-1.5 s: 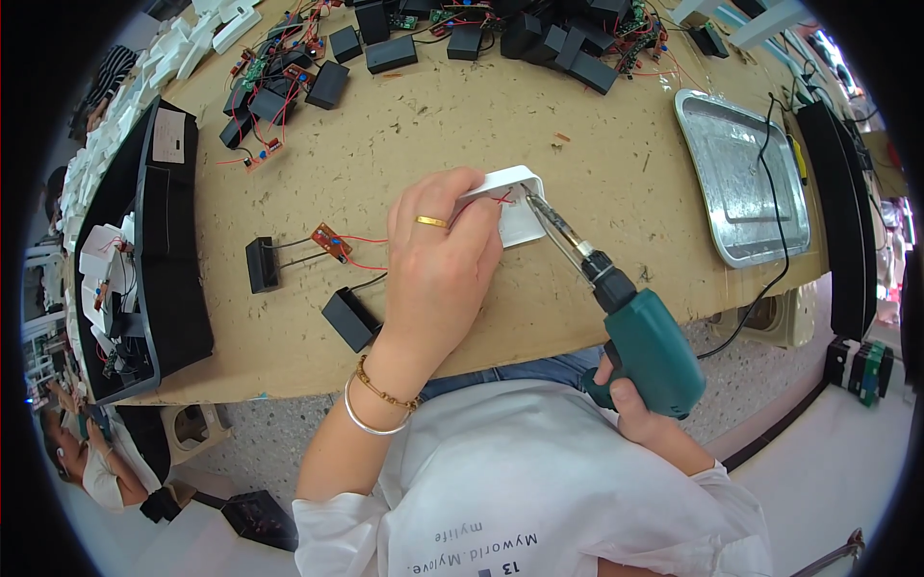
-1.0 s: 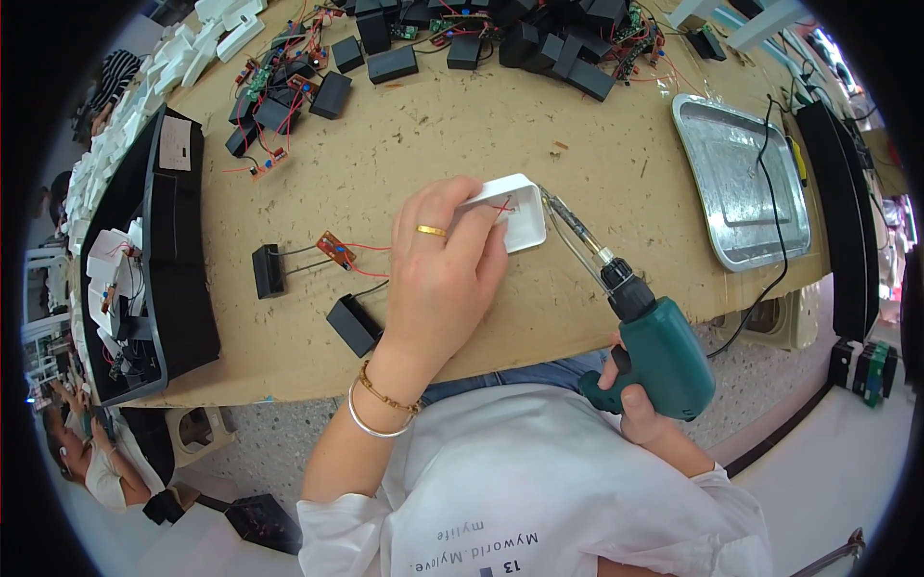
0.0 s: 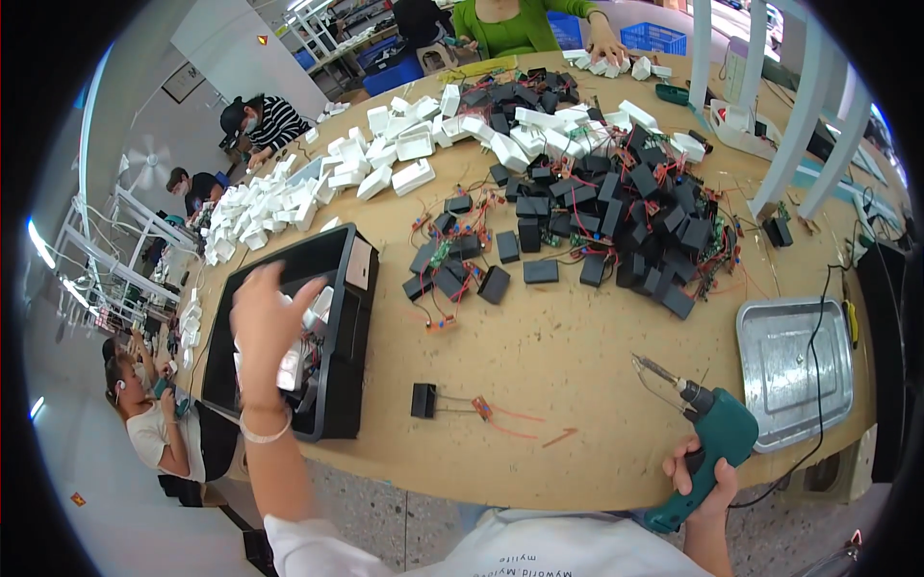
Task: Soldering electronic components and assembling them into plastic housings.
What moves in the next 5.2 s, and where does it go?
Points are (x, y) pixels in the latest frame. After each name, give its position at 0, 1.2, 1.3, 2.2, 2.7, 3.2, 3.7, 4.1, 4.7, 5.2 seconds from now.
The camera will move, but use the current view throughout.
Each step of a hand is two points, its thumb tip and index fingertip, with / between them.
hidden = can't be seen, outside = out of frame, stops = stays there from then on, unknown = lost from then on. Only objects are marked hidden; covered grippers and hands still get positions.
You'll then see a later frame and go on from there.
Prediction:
green soldering gun: (722, 430) (740, 419) (740, 420) (737, 419) (737, 418) (730, 451) (724, 481) (704, 514) (681, 530) (674, 518)
white plastic housing: (413, 177) (413, 177) (413, 177) (413, 177) (413, 177) (577, 400) (592, 399) (596, 401) (610, 404) (615, 401)
black capacitor with wired circuit board: (424, 401) (424, 401) (424, 401) (432, 399) (436, 402) (494, 408) (486, 409) (485, 408) (489, 409) (492, 412)
left hand: (323, 286)/(284, 265) (531, 418)/(525, 372) (505, 426)/(501, 387) (506, 449)/(500, 431) (529, 380)/(521, 374) (578, 432)/(592, 419) (587, 424)/(579, 422) (578, 425)/(570, 429) (585, 427)/(580, 426) (585, 425)/(583, 425)
right hand: (726, 462)/(693, 446) (746, 448)/(715, 428) (744, 448)/(714, 427) (738, 444)/(707, 426) (740, 446)/(709, 426) (727, 487)/(697, 456) (710, 521)/(690, 485) (671, 554)/(668, 507) (644, 553)/(657, 519) (635, 541)/(648, 515)

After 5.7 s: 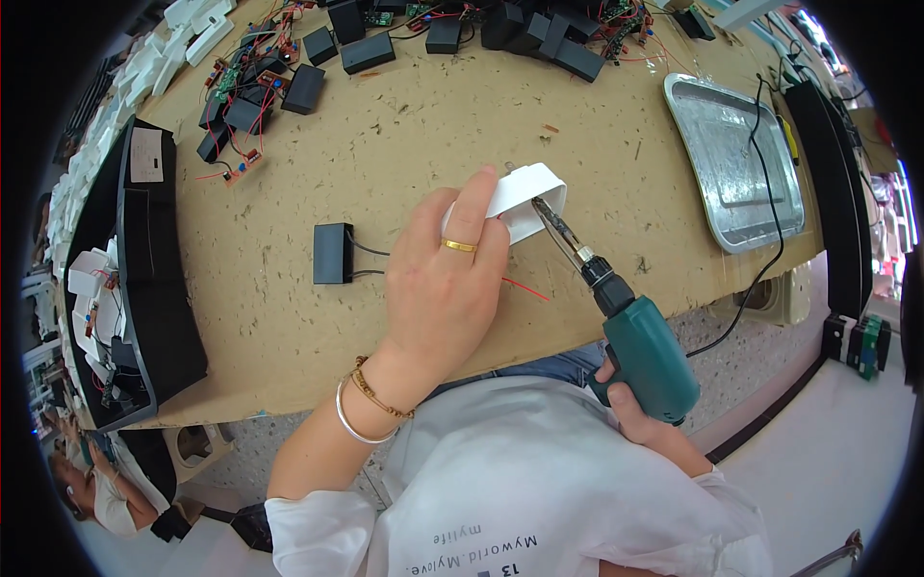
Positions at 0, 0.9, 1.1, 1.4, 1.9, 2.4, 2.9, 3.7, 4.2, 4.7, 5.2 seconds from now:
green soldering gun: (645, 349) (641, 348) (636, 349) (635, 349) (633, 345) (622, 342) (623, 339) (634, 342) stops
white plastic housing: (517, 203) (508, 198) (519, 191) (521, 192) (520, 197) (520, 196) (519, 196) (517, 195) (515, 195) (507, 187) (512, 169)

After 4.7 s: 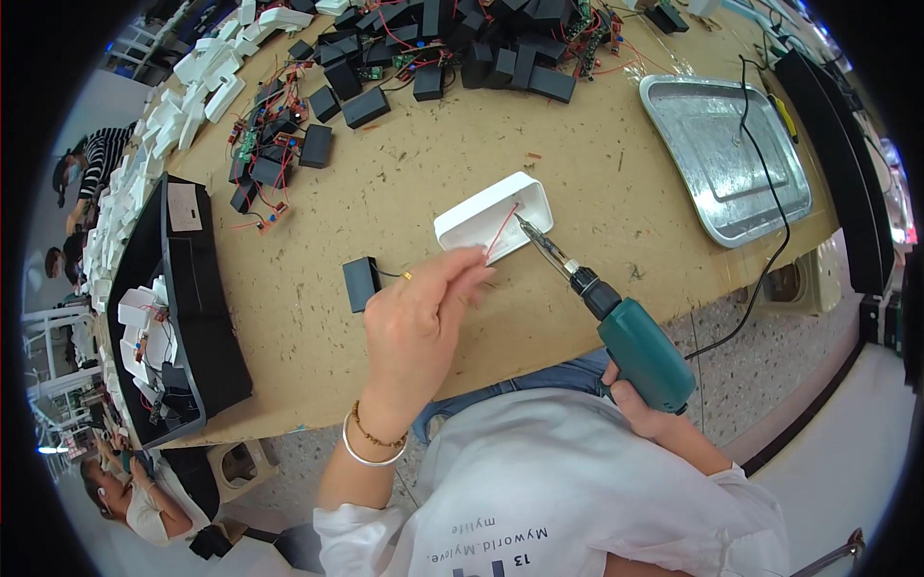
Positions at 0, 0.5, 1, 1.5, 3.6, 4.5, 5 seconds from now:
green soldering gun: (640, 348) (640, 344) (640, 336) (638, 326) (657, 342) (700, 221) (686, 202)
white plastic housing: (492, 218) (496, 200) (511, 213) (511, 212) (512, 213) (94, 329) hidden
black capacitor with wired circuit board: (361, 283) (359, 286) (366, 284) (365, 285) (365, 286) (163, 418) hidden
left hand: (478, 281)/(476, 258) (494, 223)/(483, 218) (499, 232)/(493, 219) (499, 233)/(493, 219) (494, 231)/(496, 222) (102, 348)/(96, 335) (167, 180)/(148, 190)
right hand: (608, 386)/(609, 354) (605, 383)/(610, 345) (604, 376)/(608, 350) (600, 369)/(606, 336) (617, 381)/(621, 348) (710, 264)/(651, 216) (708, 241)/(646, 207)

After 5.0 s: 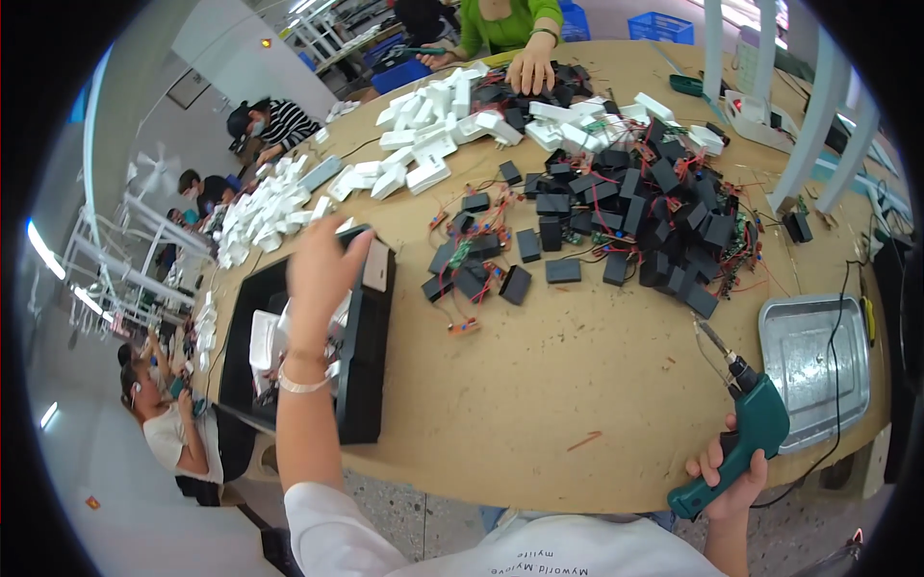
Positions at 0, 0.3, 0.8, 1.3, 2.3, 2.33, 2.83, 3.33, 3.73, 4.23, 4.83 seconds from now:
green soldering gun: (759, 415) (759, 420) (758, 420) (765, 408) (762, 407) (762, 408) (765, 403) (757, 409) (758, 407) (767, 424) (707, 425)
white plastic housing: hidden hidden (470, 130) (574, 369) (560, 357) stops
black capacitor with wired circuit board: (437, 287) (437, 287) (437, 287) (437, 287) (425, 293) (425, 297) (469, 435) (471, 439) (476, 440) (556, 444) (598, 519)
left hand: (370, 237)/(344, 230) (526, 142)/(507, 134) (467, 136)/(436, 117) (555, 376)/(552, 348) (425, 303)/(417, 312) (415, 301)/(410, 309) (440, 329)/(444, 333) (444, 347)/(437, 348) (452, 336)/(458, 344) (518, 365)/(533, 373) (619, 491)/(618, 478)
right hand: (763, 448)/(731, 413) (765, 456)/(729, 422) (762, 458)/(725, 425) (768, 434)/(738, 399) (765, 432)/(739, 396) (765, 431)/(739, 396) (765, 428)/(740, 392) (761, 431)/(733, 401) (762, 428)/(734, 399) (752, 475)/(733, 410) (638, 477)/(662, 423)

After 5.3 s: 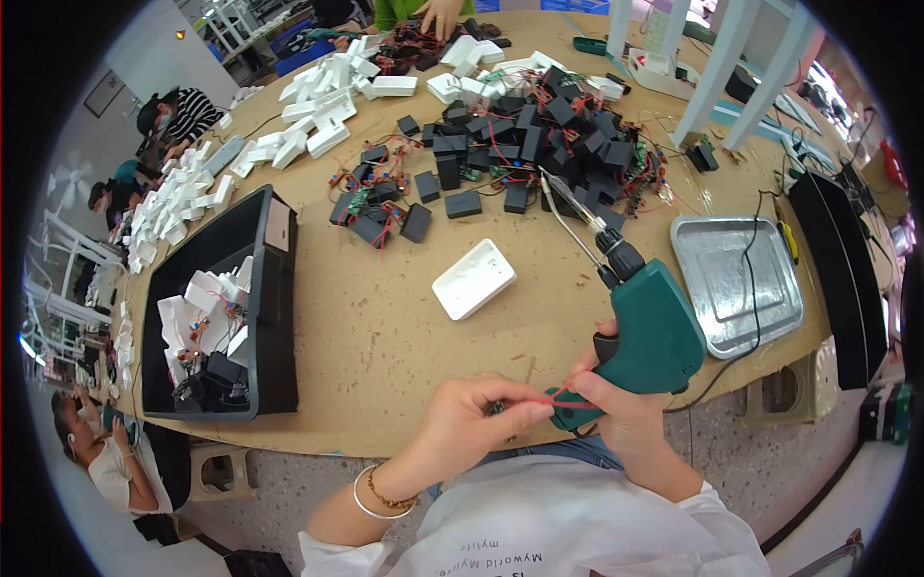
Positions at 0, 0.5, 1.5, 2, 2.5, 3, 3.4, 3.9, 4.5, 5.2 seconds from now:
green soldering gun: (653, 325) (676, 342) (701, 358) (681, 412) (660, 408) (658, 406) (657, 406) (653, 408) (656, 405) (676, 422)
white plastic housing: (474, 280) (474, 280) (538, 329) stops
black capacitor with wired circuit board: (505, 408) (388, 341) (431, 348) stops
left hand: (535, 411)/(537, 407) (464, 282)/(456, 281) (530, 352)/(524, 347) (533, 351)/(524, 352) (530, 351)/(527, 346) (532, 355)/(526, 349) stops
right hand: (578, 382)/(600, 324) (613, 391)/(629, 339) (661, 404)/(665, 356) (655, 448)/(644, 404) (631, 443)/(634, 408) (628, 439)/(635, 413) (628, 441)/(636, 414) (626, 441)/(634, 417) (627, 441)/(635, 419) (644, 454)/(645, 415)

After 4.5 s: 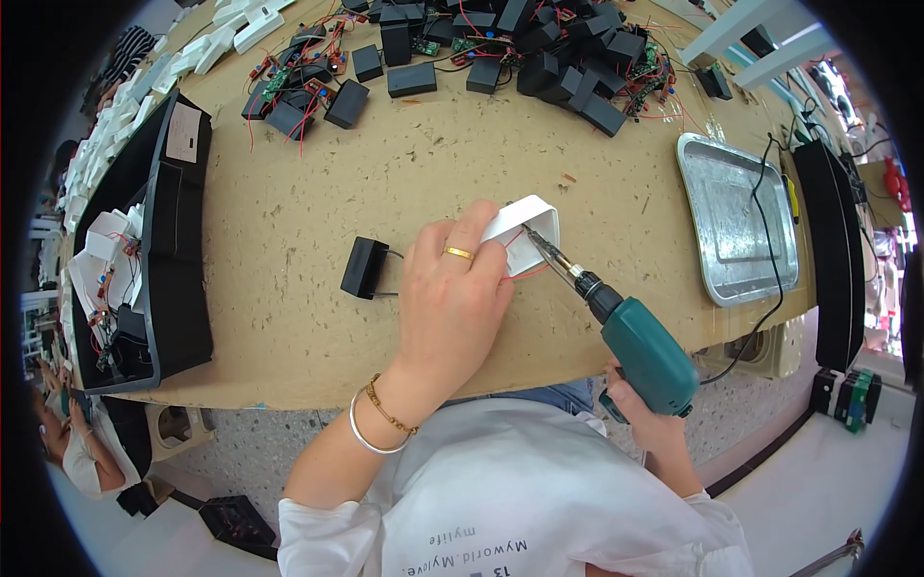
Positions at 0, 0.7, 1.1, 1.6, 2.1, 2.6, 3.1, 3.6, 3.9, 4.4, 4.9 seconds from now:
green soldering gun: (644, 348) (668, 373) (680, 371) (681, 370) (654, 365) (640, 354) (635, 350) (643, 347) (645, 346) stops
left hand: (494, 273)/(488, 264) (499, 279)/(497, 267) (513, 292)/(518, 275) (508, 273)/(509, 260) (501, 255)/(499, 253) stops
right hand: (607, 388)/(616, 360) (629, 409)/(630, 357) (644, 411)/(639, 352) (637, 414)/(638, 349) (617, 395)/(623, 363) (601, 390)/(608, 361) (597, 387)/(605, 359) (605, 383)/(615, 343) (605, 383)/(615, 342) (608, 380)/(614, 354) (613, 388)/(618, 348)

